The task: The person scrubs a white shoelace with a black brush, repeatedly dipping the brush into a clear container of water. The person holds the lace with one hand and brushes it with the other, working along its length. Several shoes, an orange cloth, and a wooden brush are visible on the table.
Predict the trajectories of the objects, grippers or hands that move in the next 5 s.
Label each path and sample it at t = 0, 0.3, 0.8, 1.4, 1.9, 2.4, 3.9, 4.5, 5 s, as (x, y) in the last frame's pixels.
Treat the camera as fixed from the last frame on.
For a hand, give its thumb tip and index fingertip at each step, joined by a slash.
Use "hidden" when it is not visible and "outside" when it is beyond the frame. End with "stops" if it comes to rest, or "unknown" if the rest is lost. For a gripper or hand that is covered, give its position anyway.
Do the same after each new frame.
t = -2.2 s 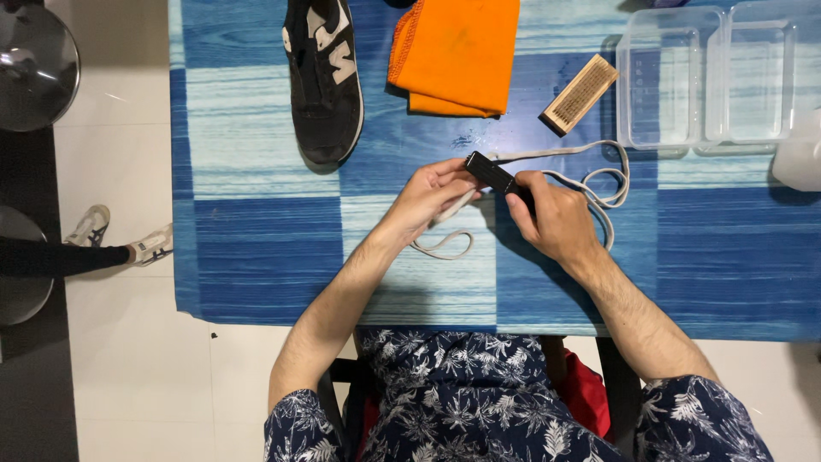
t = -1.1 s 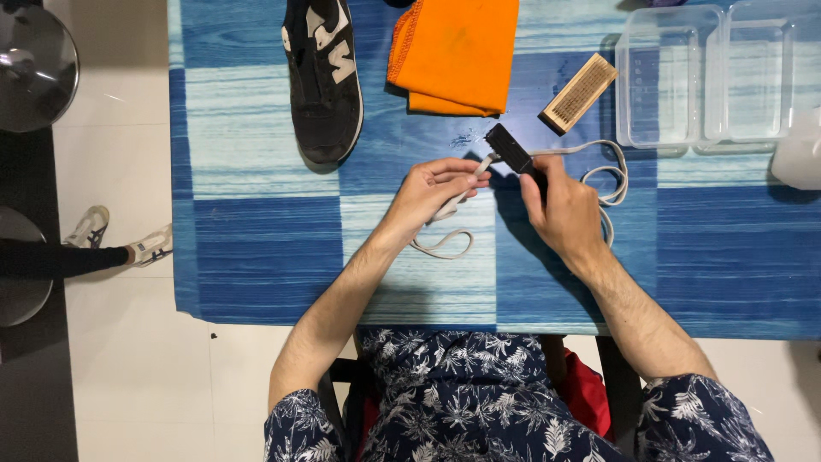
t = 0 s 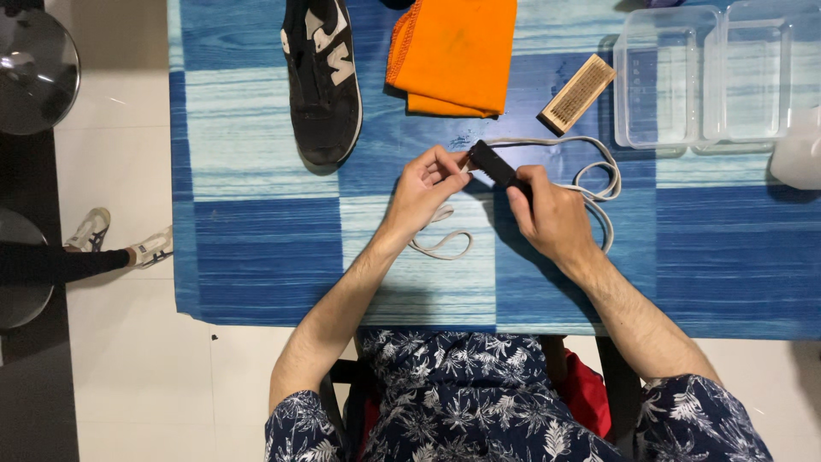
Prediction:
black brush: (504, 175) (497, 179) (510, 165) (501, 173) (501, 174) (513, 159) (511, 162) (498, 179) (508, 168)
left hand: (467, 178)/(458, 172) (468, 181)/(459, 148) (473, 177)/(476, 158) (471, 177)/(471, 164) (470, 178)/(466, 151) (473, 172)/(481, 161) (469, 170)/(475, 159) (470, 178)/(466, 166) (470, 171)/(470, 159)

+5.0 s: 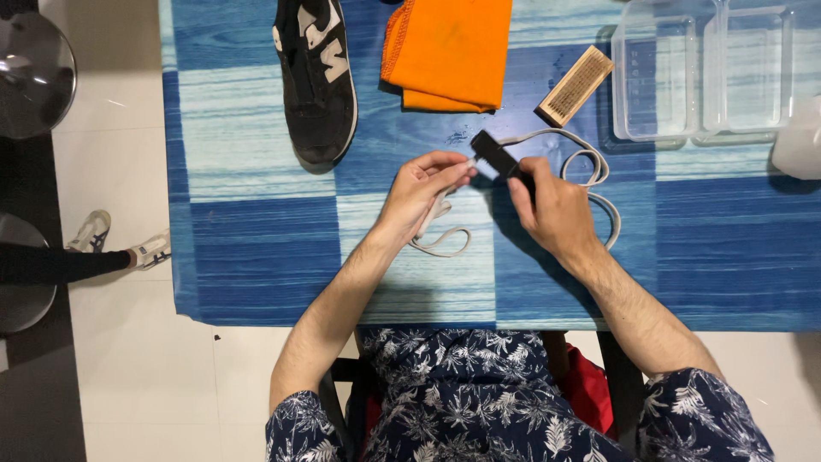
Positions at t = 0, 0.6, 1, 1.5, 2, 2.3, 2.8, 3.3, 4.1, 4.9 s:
black brush: (505, 164) (496, 172) (495, 177) (504, 161) (504, 161) (502, 163) (517, 155) (517, 155) (495, 172) (508, 159)
white shoelace: (471, 163) (458, 180) (453, 190) (470, 167) (474, 165) (468, 159) (474, 150) (472, 151) (493, 144) (469, 152)
right hand: (514, 181)/(524, 168) (504, 189)/(515, 175) (502, 193)/(514, 181) (509, 182)/(518, 168) (508, 182)/(520, 167) (507, 183)/(517, 169) (519, 174)/(529, 161) (520, 172)/(529, 163) (502, 188)/(512, 175) (515, 177)/(523, 165)

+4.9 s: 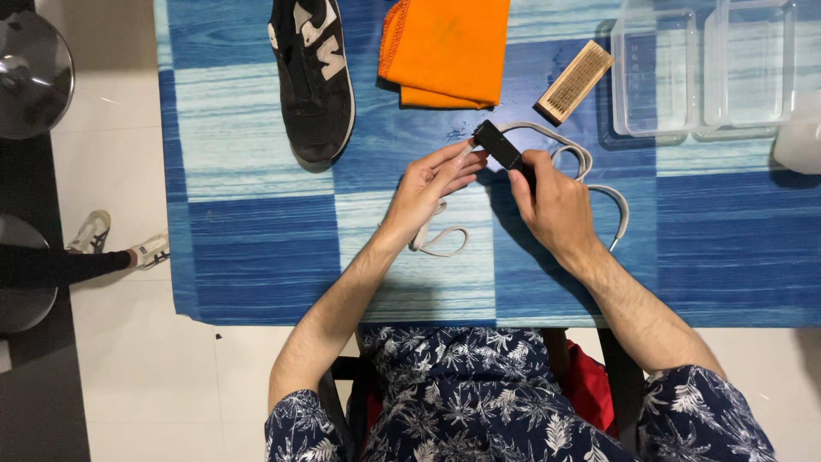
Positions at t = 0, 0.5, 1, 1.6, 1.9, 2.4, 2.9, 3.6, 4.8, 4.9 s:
black brush: (508, 155) (499, 167) (500, 163) (495, 170) (510, 155) (512, 154) (498, 169) (509, 156) stops
white shoelace: (468, 149) (489, 137) (492, 133) (494, 145) (470, 152) (473, 154) (461, 181) (475, 162) (470, 158) (472, 153)
left hand: (461, 160)/(471, 140) (461, 161)/(470, 140) (460, 162)/(469, 143) (464, 168)/(466, 154) (461, 160)/(463, 157) (459, 162)/(452, 167) (464, 172)/(480, 165) (473, 174)/(480, 149) (467, 166)/(474, 145) (468, 166)/(476, 145)
right hand: (515, 174)/(523, 161) (507, 185)/(518, 170) (503, 184)/(513, 167) (503, 190)/(512, 175) (517, 175)/(525, 162) (515, 175)/(525, 162) (505, 188)/(513, 174) (514, 177)/(521, 162) (513, 175)/(521, 161) (518, 173)/(528, 158)

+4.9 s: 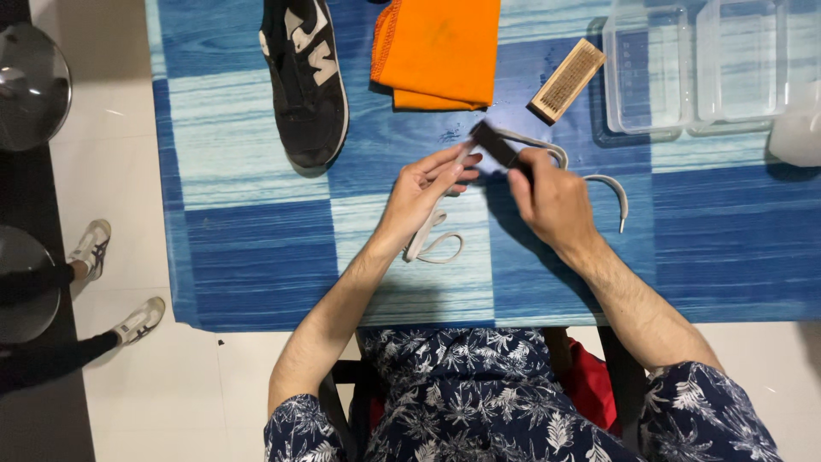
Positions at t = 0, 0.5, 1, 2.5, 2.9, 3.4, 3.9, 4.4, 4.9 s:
black brush: (504, 153) (490, 172) (497, 157) (500, 156) (484, 172) (486, 172) (485, 171) (493, 160) (498, 158)
white shoelace: (464, 154) (475, 139) (484, 121) (462, 153) (481, 145) (472, 137) (483, 135) (455, 156) (459, 156)
left hand: (461, 167)/(468, 146) (457, 167)/(463, 144) (456, 165)/(462, 143) (454, 161)/(449, 144) (460, 174)/(471, 159) (451, 161)/(463, 156) (452, 171)/(460, 182) (449, 162)/(462, 163) (451, 166)/(461, 170)
right hand: (511, 173)/(521, 158) (502, 185)/(509, 168) (501, 179)/(512, 162) (506, 175)/(515, 161) (492, 187)/(499, 173) (495, 187)/(503, 173) (495, 188)/(503, 172) (498, 180)/(507, 166) (500, 178)/(508, 164)

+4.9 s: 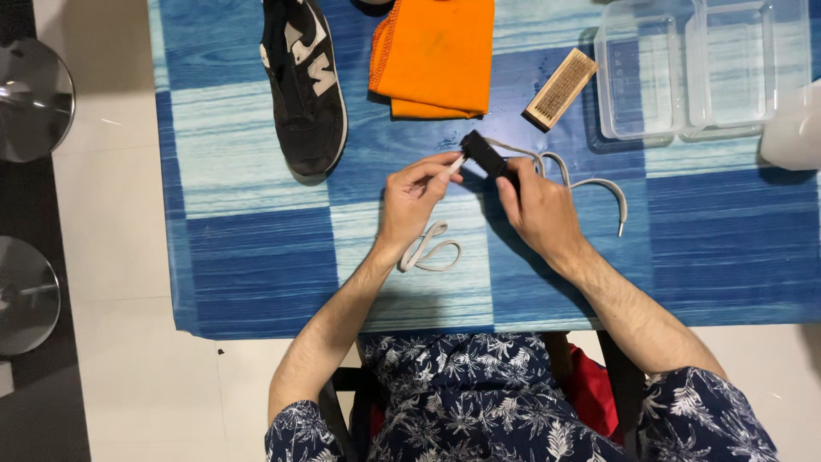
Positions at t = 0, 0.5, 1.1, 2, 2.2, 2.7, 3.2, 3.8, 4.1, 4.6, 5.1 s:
black brush: (495, 164) (498, 161) (504, 155) (483, 182) (482, 180) (494, 165) (489, 167) (485, 175) (500, 163) (485, 174) (491, 163)
white shoelace: (457, 163) (459, 159) (461, 179) (475, 155) (471, 148) (460, 162) (461, 171) (443, 200) (458, 159) (444, 198) (451, 159)
left hand: (449, 173)/(459, 177) (450, 171)/(462, 174) (450, 170)/(439, 174) (465, 191)/(464, 155) (458, 180)/(456, 146) (454, 172)/(453, 148) (452, 169)/(454, 158) (463, 177)/(464, 163) (458, 168)/(462, 153) (458, 172)/(462, 153) (452, 165)/(458, 147)

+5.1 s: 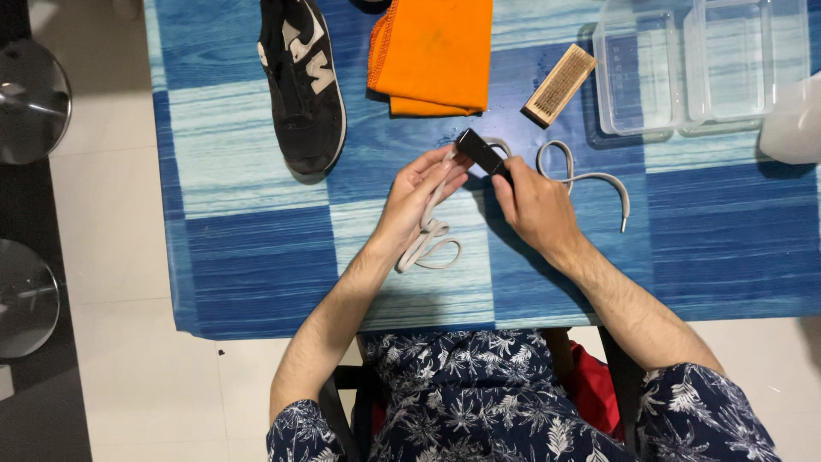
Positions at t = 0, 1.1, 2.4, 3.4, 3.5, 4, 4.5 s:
black brush: (490, 160) (497, 156) (531, 131) (657, 131) (712, 120) (783, 91) (768, 93)
white shoelace: (450, 157) (453, 155) (470, 136) (525, 161) (532, 156) (589, 160) (579, 154)
left hand: (451, 162)/(457, 144) (447, 158)/(446, 157) (453, 142)/(455, 139) (536, 148)/(535, 139) (546, 144)/(543, 134) (602, 152)/(599, 147) (584, 147)/(584, 140)
right hand: (495, 182)/(502, 174) (498, 177)/(508, 172) (537, 151)/(541, 147) (672, 146)/(655, 158) (725, 140)/(704, 151) (805, 107)/(792, 117) (771, 101)/(788, 102)

